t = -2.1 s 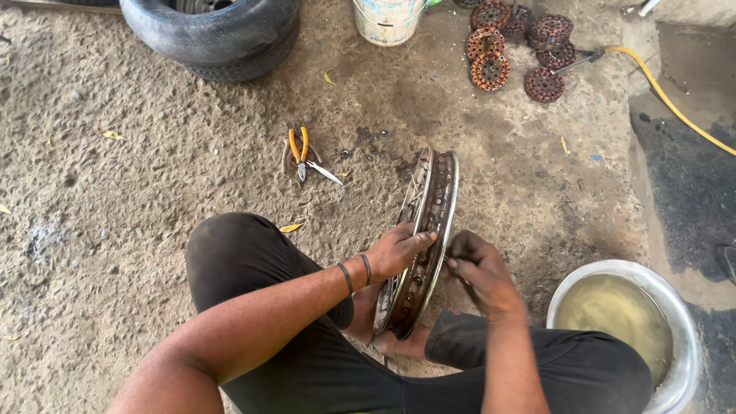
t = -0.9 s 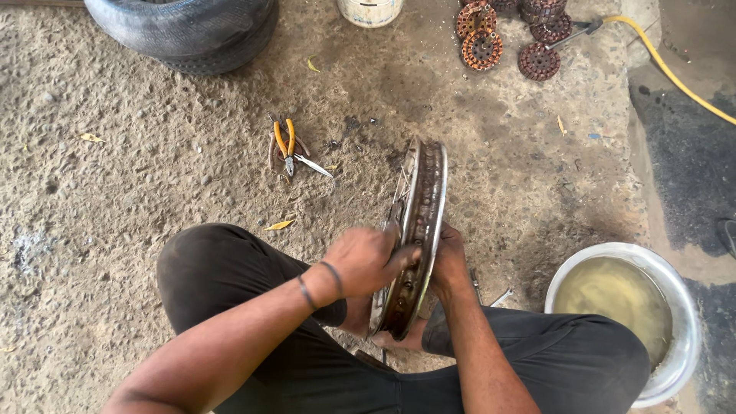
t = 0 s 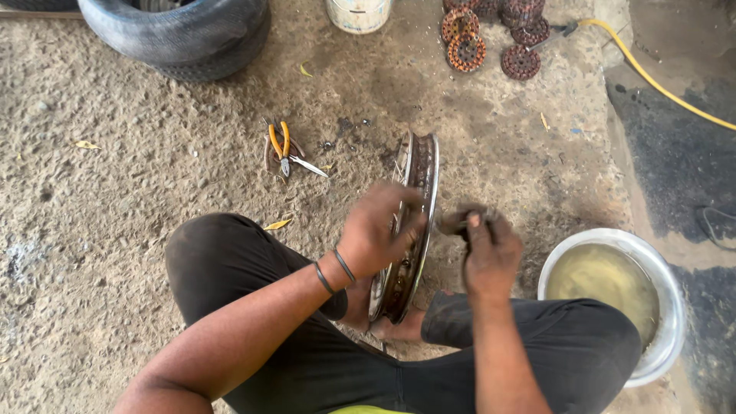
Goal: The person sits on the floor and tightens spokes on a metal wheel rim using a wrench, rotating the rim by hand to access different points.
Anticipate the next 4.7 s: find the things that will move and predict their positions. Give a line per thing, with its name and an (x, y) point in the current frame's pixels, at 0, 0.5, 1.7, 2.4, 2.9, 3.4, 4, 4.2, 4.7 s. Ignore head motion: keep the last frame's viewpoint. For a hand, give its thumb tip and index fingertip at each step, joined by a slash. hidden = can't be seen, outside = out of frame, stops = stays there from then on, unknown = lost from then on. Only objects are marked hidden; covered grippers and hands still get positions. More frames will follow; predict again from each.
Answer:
rusty spoked metal wheel rim: (407, 230) (411, 233) (423, 225) (426, 228) (426, 219) (417, 220) (422, 214) (413, 218) (412, 226)
bunch of thin metal spokes: (469, 221) hidden (462, 254) (474, 234) hidden hidden hidden hidden hidden
left hand: (420, 218)/(416, 203) (422, 225)/(413, 225) (436, 216)/(420, 231) (444, 217)/(437, 220) (445, 218)/(428, 193) (400, 224)/(400, 226) (480, 206)/(485, 185) (454, 191)/(440, 155) (438, 217)/(431, 217)
right hand: (465, 215)/(457, 202) (427, 243)/(420, 233) (456, 247)/(453, 236) (484, 245)/(479, 232) (445, 189)/(439, 185) (449, 200)/(439, 196) (451, 206)/(446, 201) (442, 206)/(438, 200) (451, 224)/(448, 215)

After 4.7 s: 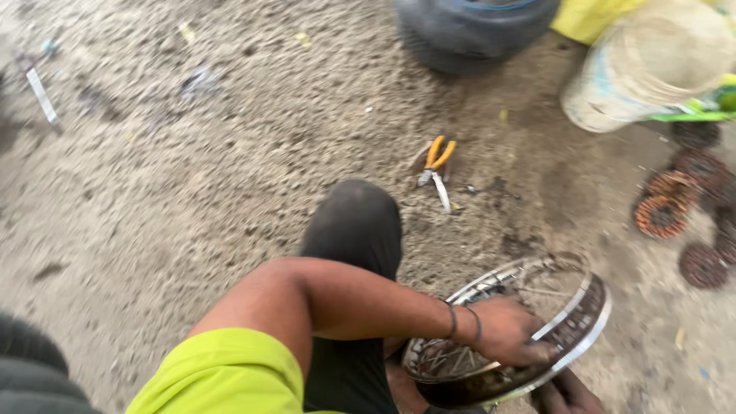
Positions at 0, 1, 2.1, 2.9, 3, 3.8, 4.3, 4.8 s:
rusty spoked metal wheel rim: (508, 334) (504, 336) (506, 337) (506, 345) (531, 367) (506, 340) stops
bunch of thin metal spokes: hidden (533, 390) hidden (543, 375) (566, 387) (567, 385) (567, 383) hidden
left hand: (550, 355)/(533, 341) (545, 348)/(527, 350) (547, 370)/(552, 318) (505, 299)/(507, 299) (538, 340)/(559, 339) (548, 354)/(537, 329) (548, 352)/(528, 353) (536, 356)/(537, 335)
right hand: (545, 365)/(546, 351) (545, 384)/(550, 374) (534, 343)/(525, 334) (556, 368)/(549, 361) (570, 392)/(561, 380) (535, 362)/(530, 349) (578, 385)/(580, 380) (556, 359)/(557, 348)

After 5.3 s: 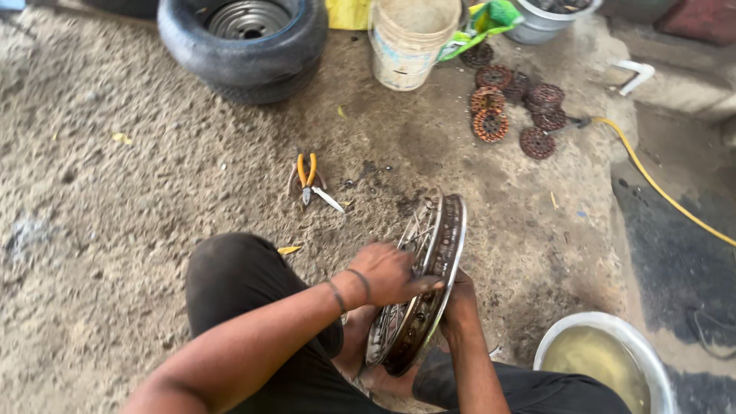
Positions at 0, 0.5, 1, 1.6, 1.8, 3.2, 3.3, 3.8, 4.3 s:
bunch of thin metal spokes: hidden hidden (476, 291) (457, 286) (461, 311) (451, 314) (462, 295) hidden hidden
left hand: (436, 291)/(400, 282) (385, 268)/(387, 268) (445, 283)/(443, 266) (438, 275)/(427, 281) (439, 276)/(428, 288) (433, 283)/(436, 279) (431, 281)/(425, 282) (430, 290)/(406, 268) (389, 265)/(396, 261)
right hand: (434, 274)/(428, 267) (447, 273)/(438, 272) (489, 289)/(480, 280) (448, 297)/(448, 280) (458, 303)/(458, 294) (447, 318)/(450, 304) (461, 291)/(463, 285) (425, 281)/(422, 273) (445, 274)/(439, 270)

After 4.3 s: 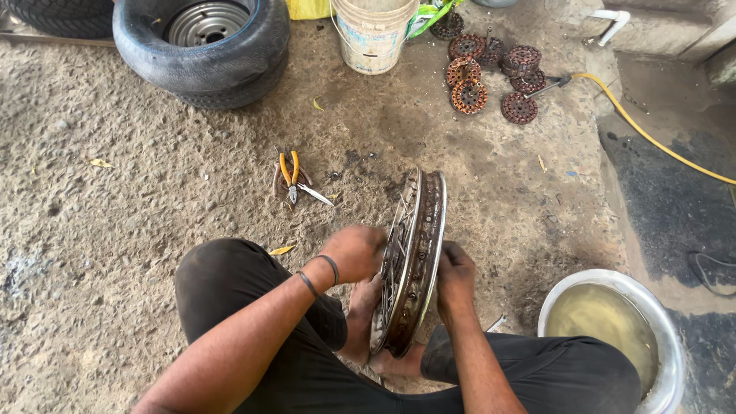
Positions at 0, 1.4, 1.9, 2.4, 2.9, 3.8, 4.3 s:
bunch of thin metal spokes: hidden (445, 274) (453, 248) (450, 252) (447, 257) stops
left hand: (378, 248)/(386, 243) (428, 252)/(423, 258) (425, 257)/(421, 254) (419, 259)/(404, 240) (389, 226)/(394, 212) (422, 254)/(420, 252) (422, 254)/(413, 265)
right hand: (436, 249)/(430, 246) (449, 275)/(451, 266) (449, 250)/(450, 243) (423, 254)/(417, 252) (450, 253)/(444, 255) (434, 281)/(426, 264) (436, 278)/(433, 257)

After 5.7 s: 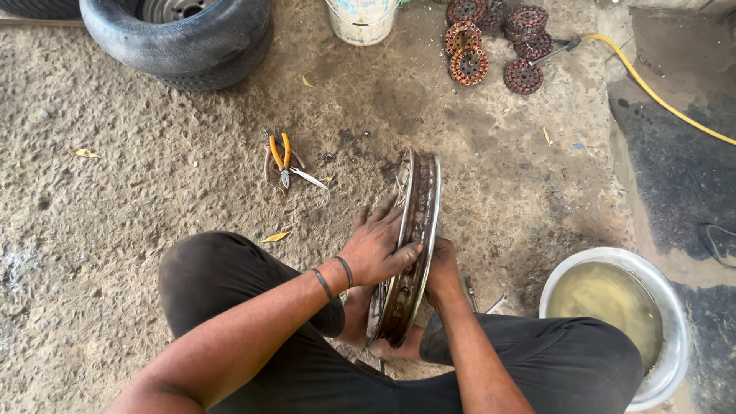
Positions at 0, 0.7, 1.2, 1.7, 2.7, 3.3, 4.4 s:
bunch of thin metal spokes: hidden hidden (470, 250) (442, 248) (442, 291) hidden (440, 255)
left hand: (422, 248)/(417, 210) (372, 229)/(378, 221) (415, 244)/(416, 204) (416, 241)/(407, 248) (419, 242)/(419, 256) (419, 240)/(412, 212) (423, 271)/(430, 258)
right hand: (412, 240)/(407, 242) (434, 240)/(426, 242) (476, 248)/(462, 244) (431, 263)/(428, 246) (421, 275)/(422, 265) (439, 236)/(429, 231) (441, 261)/(435, 253)

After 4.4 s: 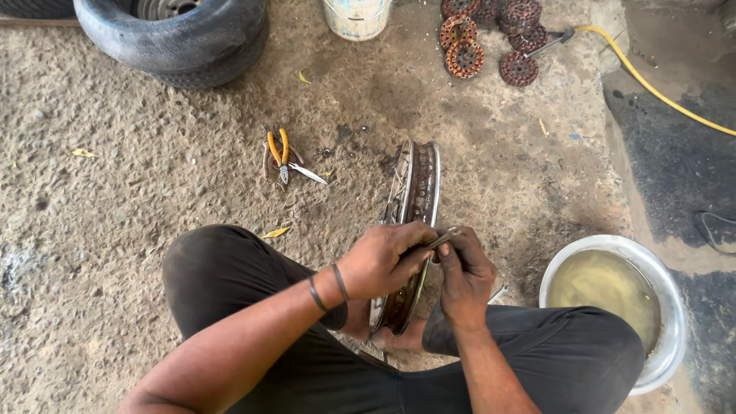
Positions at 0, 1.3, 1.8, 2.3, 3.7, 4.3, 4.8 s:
bunch of thin metal spokes: (443, 239) (440, 259) (454, 235) (436, 278) hidden (468, 253) (425, 310)
left hand: (427, 255)/(433, 242) (420, 228)/(409, 243) (420, 237)/(422, 236) (420, 230)/(417, 242) (372, 248)/(374, 247) (396, 214)/(399, 208) (409, 228)/(413, 233)
right hand: (443, 245)/(437, 238) (436, 247)/(441, 238) (450, 235)/(453, 232) (427, 272)/(419, 254) (428, 232)/(421, 232) (483, 244)/(464, 235) (406, 309)/(409, 310)

